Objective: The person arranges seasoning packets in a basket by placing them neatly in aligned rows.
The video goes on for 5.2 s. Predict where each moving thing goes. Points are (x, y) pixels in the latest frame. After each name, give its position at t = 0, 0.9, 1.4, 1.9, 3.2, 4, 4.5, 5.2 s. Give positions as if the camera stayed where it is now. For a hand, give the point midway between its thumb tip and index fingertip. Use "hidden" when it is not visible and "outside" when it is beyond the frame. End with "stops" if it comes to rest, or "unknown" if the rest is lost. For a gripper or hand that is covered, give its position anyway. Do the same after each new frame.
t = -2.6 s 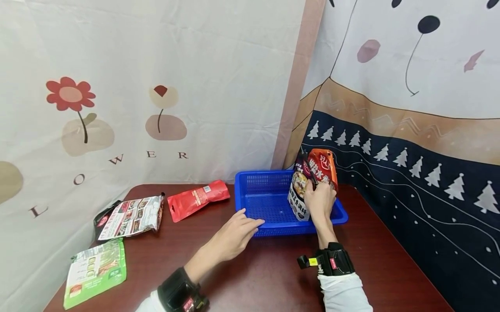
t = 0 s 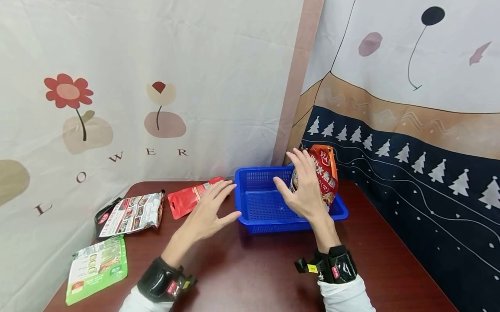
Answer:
black fish seasoning packet with red label and white back: (129, 215) (129, 215) (129, 215) (129, 215) (131, 211) (135, 207) (137, 192) (166, 162)
left hand: (239, 200) (172, 190) (131, 191) (116, 197) (105, 219) (112, 211) (117, 193) (143, 167)
right hand: (283, 167) (217, 201) (174, 218) (158, 221) (155, 219) (160, 220) (164, 209) (198, 182)

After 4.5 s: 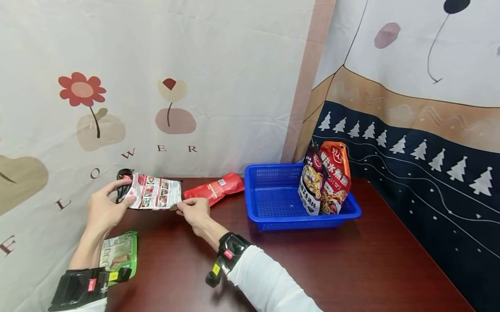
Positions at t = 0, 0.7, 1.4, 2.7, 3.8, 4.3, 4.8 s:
black fish seasoning packet with red label and white back: (151, 192) (179, 165) (232, 150) (235, 167) (221, 181) (232, 181) (246, 187)
left hand: (131, 189) (155, 164) (203, 159) (206, 157) (206, 166) (214, 165) (226, 168)
right hand: (175, 205) (208, 179) (261, 170) (261, 181) (254, 201) (262, 175) (267, 178)

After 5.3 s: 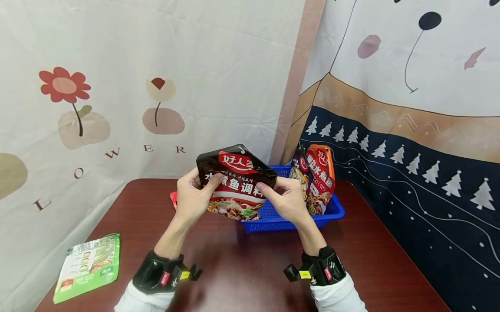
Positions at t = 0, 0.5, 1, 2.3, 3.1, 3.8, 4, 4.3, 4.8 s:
black fish seasoning packet with red label and white back: (236, 183) (237, 184) (238, 184) (284, 167) (292, 169) (281, 179) (279, 182) (277, 184) (276, 187)
left hand: (222, 171) (223, 172) (225, 173) (245, 183) (266, 222) (261, 224) stops
right hand: (261, 190) (262, 191) (265, 189) (305, 160) (307, 168) (295, 180) (291, 183) (289, 185) (291, 190)

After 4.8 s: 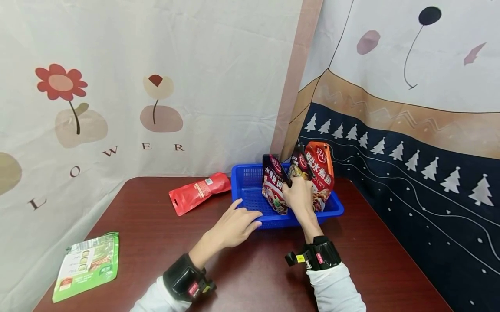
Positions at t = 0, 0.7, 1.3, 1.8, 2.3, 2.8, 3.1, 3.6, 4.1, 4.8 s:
right hand: (290, 187) (293, 188) (294, 190) (289, 185) (285, 180) (294, 185) (296, 185) (289, 184) (287, 168) (276, 165)

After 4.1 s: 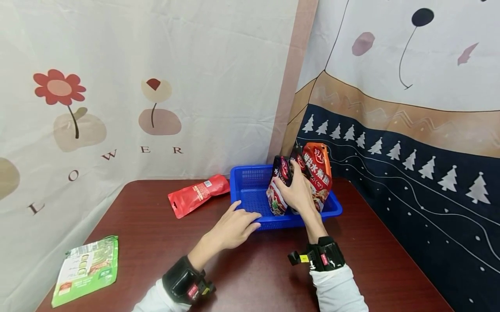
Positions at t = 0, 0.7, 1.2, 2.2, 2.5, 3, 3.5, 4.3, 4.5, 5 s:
red dried chili pouch: (198, 195) (198, 195) (198, 195) (198, 195) (198, 195) (204, 191) (207, 190) (205, 184) (202, 178) (214, 172)
left hand: (261, 224) (261, 223) (249, 206) (197, 187) (197, 188) (197, 195) (199, 197) (194, 189) (190, 183) (202, 178)
right hand: (286, 169) (273, 166) (268, 175) (250, 224) stops

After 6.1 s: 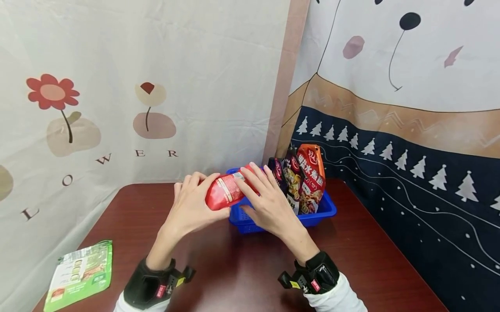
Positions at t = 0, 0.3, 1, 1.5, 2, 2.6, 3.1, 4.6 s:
red dried chili pouch: (229, 189) (233, 193) (233, 193) (230, 194) (243, 172) (255, 167) (255, 167) (260, 184)
left hand: (225, 193) (229, 197) (230, 196) (222, 178) (208, 167) (236, 185) (243, 192) (245, 206)
right hand: (239, 196) (241, 195) (241, 192) (247, 187) (254, 182) (255, 179) (253, 180) (276, 176)

